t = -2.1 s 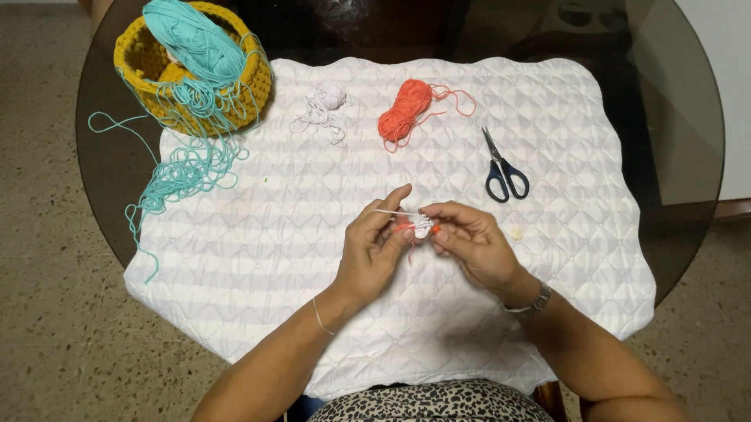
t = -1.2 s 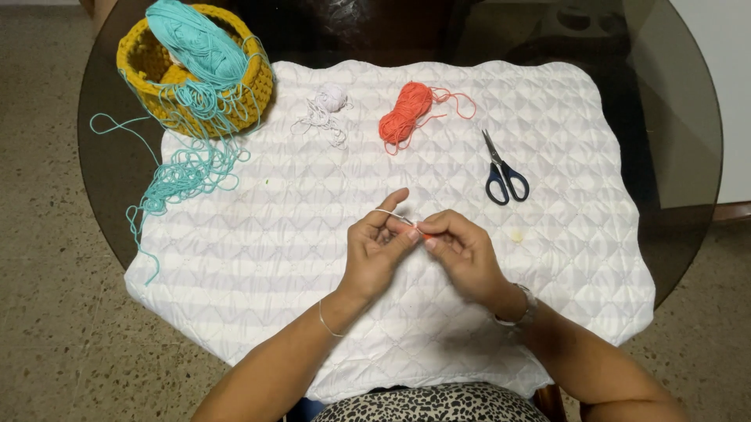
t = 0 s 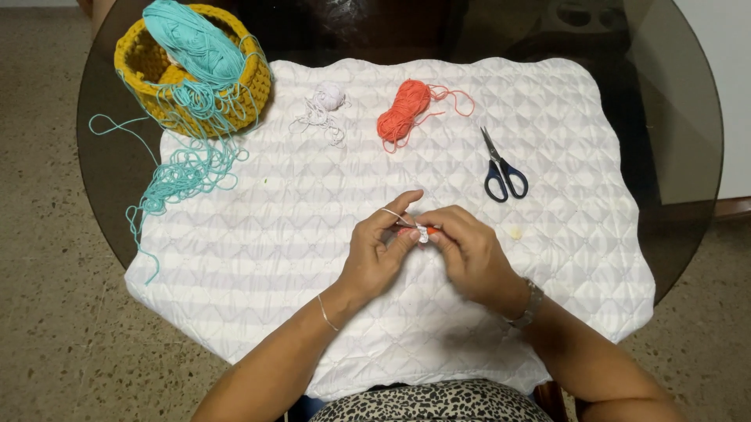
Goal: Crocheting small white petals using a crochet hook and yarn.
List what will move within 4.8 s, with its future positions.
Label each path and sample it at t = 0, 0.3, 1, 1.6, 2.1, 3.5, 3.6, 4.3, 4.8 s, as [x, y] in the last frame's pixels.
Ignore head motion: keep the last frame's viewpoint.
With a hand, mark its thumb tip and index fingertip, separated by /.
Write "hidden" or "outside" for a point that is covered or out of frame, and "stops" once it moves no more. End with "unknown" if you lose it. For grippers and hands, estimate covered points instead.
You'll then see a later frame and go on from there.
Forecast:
orange-handled crochet hook: [434, 231] [428, 231] [461, 216] [436, 233] stops
left hand: [421, 231]/[423, 194] [414, 228]/[403, 186] [409, 227]/[416, 192] [419, 237]/[416, 195] [414, 231]/[391, 177] [413, 231]/[413, 192] [415, 232]/[417, 197] [425, 239]/[424, 199] [415, 232]/[410, 190]
right hand: [429, 228]/[410, 220] [427, 235]/[419, 220] [459, 217]/[432, 218] [433, 231]/[417, 223] [429, 227]/[422, 215] [433, 234]/[423, 225] [433, 234]/[425, 221] [423, 237]/[413, 223] [432, 229]/[417, 220]

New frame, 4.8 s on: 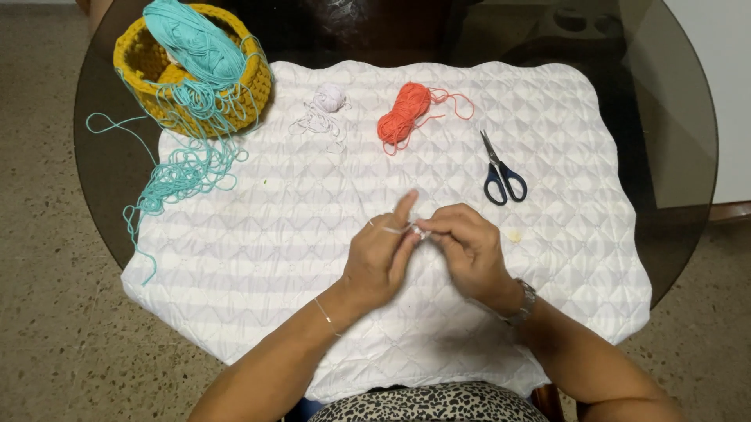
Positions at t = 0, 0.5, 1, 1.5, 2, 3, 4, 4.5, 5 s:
orange-handled crochet hook: [432, 233] [455, 224] [472, 226] [423, 233] [459, 227] [438, 227] [431, 234] [435, 230] [439, 228]
left hand: [415, 233]/[411, 192] [409, 233]/[410, 188] [407, 228]/[406, 189] [413, 230]/[399, 189] [402, 224]/[409, 208] [417, 233]/[399, 181] [413, 236]/[413, 197] [414, 234]/[405, 192] [405, 228]/[401, 197]
right hand: [432, 231]/[417, 222] [444, 223]/[419, 222] [443, 233]/[416, 225] [422, 238]/[419, 229] [448, 227]/[414, 223] [432, 225]/[422, 215] [427, 234]/[413, 222] [424, 231]/[419, 221] [436, 225]/[420, 221]

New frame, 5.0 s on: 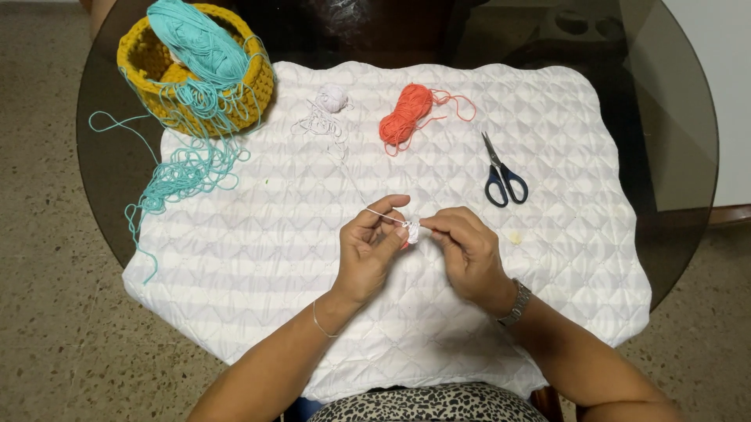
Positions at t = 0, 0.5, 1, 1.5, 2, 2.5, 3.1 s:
orange-handled crochet hook: [441, 229] [455, 228] [436, 236] [434, 236] [425, 234] [466, 228] [459, 240]
left hand: [406, 228]/[403, 197] [406, 228]/[413, 201] [424, 241]/[401, 177] [417, 236]/[405, 195] [418, 234]/[415, 200] [412, 236]/[410, 199] [413, 250]/[417, 208]
right hand: [438, 225]/[422, 222] [447, 223]/[429, 228] [434, 233]/[425, 227] [433, 233]/[418, 219] [422, 238]/[414, 225] [466, 229]/[434, 225] [447, 233]/[432, 232]

